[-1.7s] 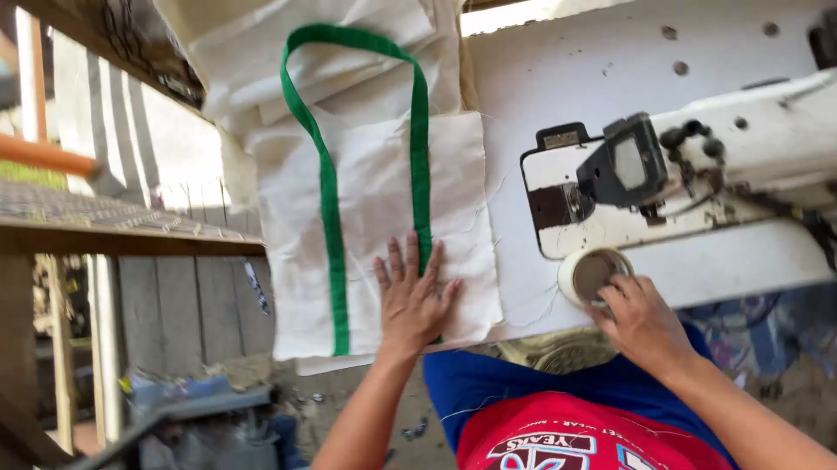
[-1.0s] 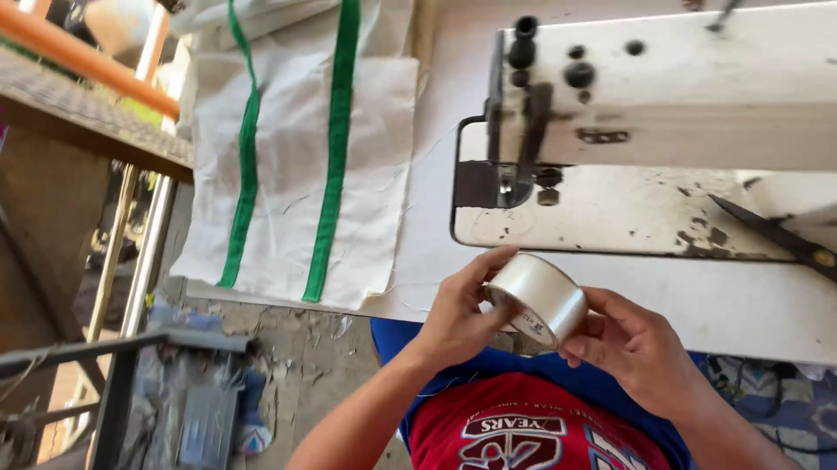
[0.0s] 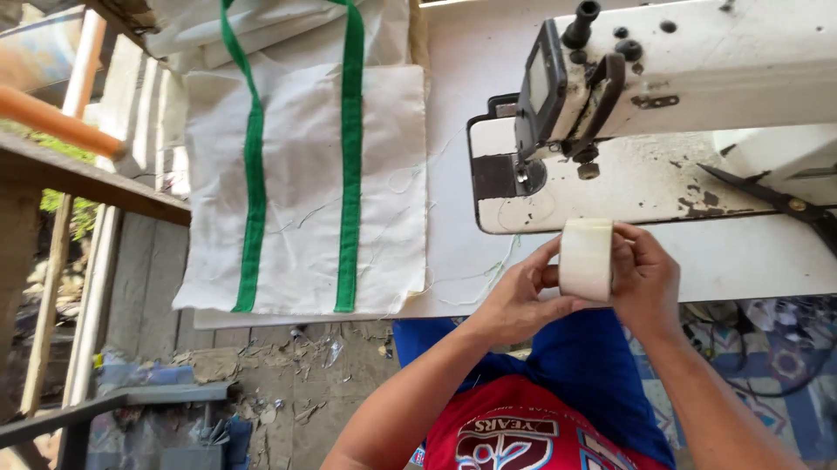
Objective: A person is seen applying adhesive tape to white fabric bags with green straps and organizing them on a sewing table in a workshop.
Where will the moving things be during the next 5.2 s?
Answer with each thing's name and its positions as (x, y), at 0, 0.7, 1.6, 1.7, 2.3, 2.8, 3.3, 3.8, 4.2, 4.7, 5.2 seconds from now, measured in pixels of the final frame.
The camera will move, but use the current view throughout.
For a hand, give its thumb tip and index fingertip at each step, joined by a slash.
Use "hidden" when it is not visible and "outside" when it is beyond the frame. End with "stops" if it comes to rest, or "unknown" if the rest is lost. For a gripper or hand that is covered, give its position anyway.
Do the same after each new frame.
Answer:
roll of clear adhesive tape: (586, 260) (637, 285) (614, 329) (615, 334) (618, 331) (615, 322) (614, 325) (615, 318) (607, 312) stops
left hand: (581, 302)/(578, 232) (639, 314)/(630, 264) (620, 360)/(617, 316) (623, 362)/(622, 319) (624, 356)/(617, 310) (626, 344)/(615, 299) (620, 339)/(617, 327) (629, 356)/(610, 292) (621, 345)/(612, 288) (624, 337)/(614, 283) (628, 333)/(615, 281)
right hand: (618, 237)/(610, 231) (671, 308)/(675, 279) (652, 350)/(642, 315) (656, 330)/(646, 317) (657, 341)/(647, 318) (666, 347)/(652, 328) (662, 323)/(656, 318) (665, 344)/(651, 317) (665, 340)/(639, 304) (649, 316)/(636, 296) (645, 322)/(639, 307)

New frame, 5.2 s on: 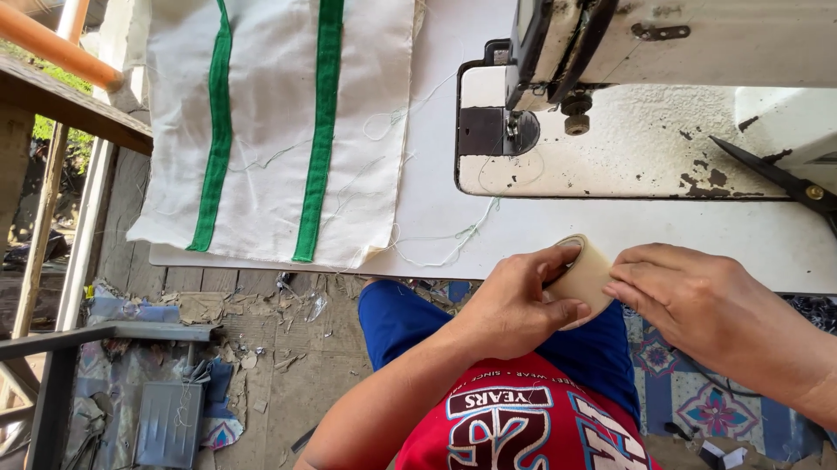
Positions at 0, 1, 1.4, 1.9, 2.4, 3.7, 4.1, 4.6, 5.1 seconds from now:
left hand: (589, 308)/(589, 253) (591, 303)/(572, 286) (589, 306)/(559, 290) (597, 302)/(570, 286) (599, 300)/(586, 263) (601, 302)/(593, 276) (606, 304)/(599, 255) (607, 307)/(607, 263) (611, 315)/(609, 278)
right hand: (612, 300)/(609, 283) (607, 276)/(625, 289) (602, 280)/(617, 291) (605, 270)/(619, 279) (611, 267)/(631, 284) (613, 260)/(636, 281) (614, 262)/(648, 291) (629, 258)/(643, 277) (628, 274)/(637, 288)

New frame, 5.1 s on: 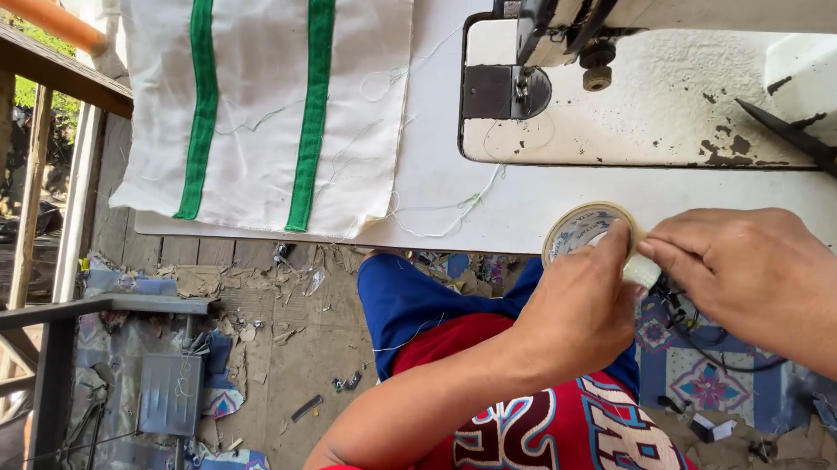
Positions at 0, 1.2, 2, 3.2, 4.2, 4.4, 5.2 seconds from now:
roll of clear adhesive tape: (599, 248) (578, 226) (561, 218) (555, 209) (577, 305) (593, 313) (638, 412)
left hand: (629, 289)/(629, 251) (594, 281)/(612, 213) (581, 277)/(595, 201) (577, 270)/(590, 192) (564, 351)/(584, 246) (556, 321)/(600, 262) (588, 422)/(618, 421)
right hand: (647, 247)/(654, 262) (643, 249)/(635, 240) (628, 249)/(626, 217) (612, 237)/(615, 206) (686, 274)/(659, 243) (675, 318)/(631, 305) (717, 425)/(694, 402)

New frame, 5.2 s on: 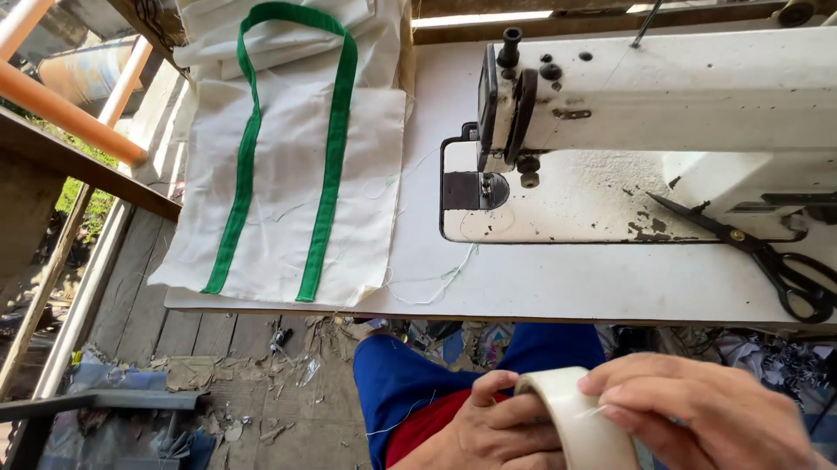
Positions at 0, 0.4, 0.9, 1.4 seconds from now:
roll of clear adhesive tape: (575, 424) (554, 441) (615, 448) (608, 408)
left hand: (546, 448)/(576, 452) outside (636, 467)/outside (632, 459)/(605, 456)
right hand: (613, 408)/(598, 395) (658, 238)/(653, 248) (580, 173)/(588, 179) (594, 163)/(596, 166)

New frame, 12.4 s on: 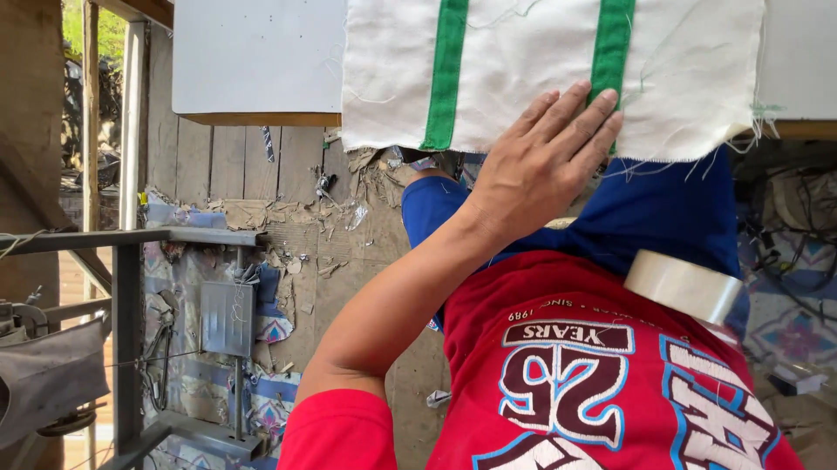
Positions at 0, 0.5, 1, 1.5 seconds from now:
roll of clear adhesive tape: (683, 286) (683, 286) (702, 235) (751, 184)
white fabric bag with green straps: (543, 26) outside outside outside
left hand: (587, 145)/(621, 116) (634, 177)/(619, 113) (735, 109)/(760, 93) (723, 110)/(738, 100)

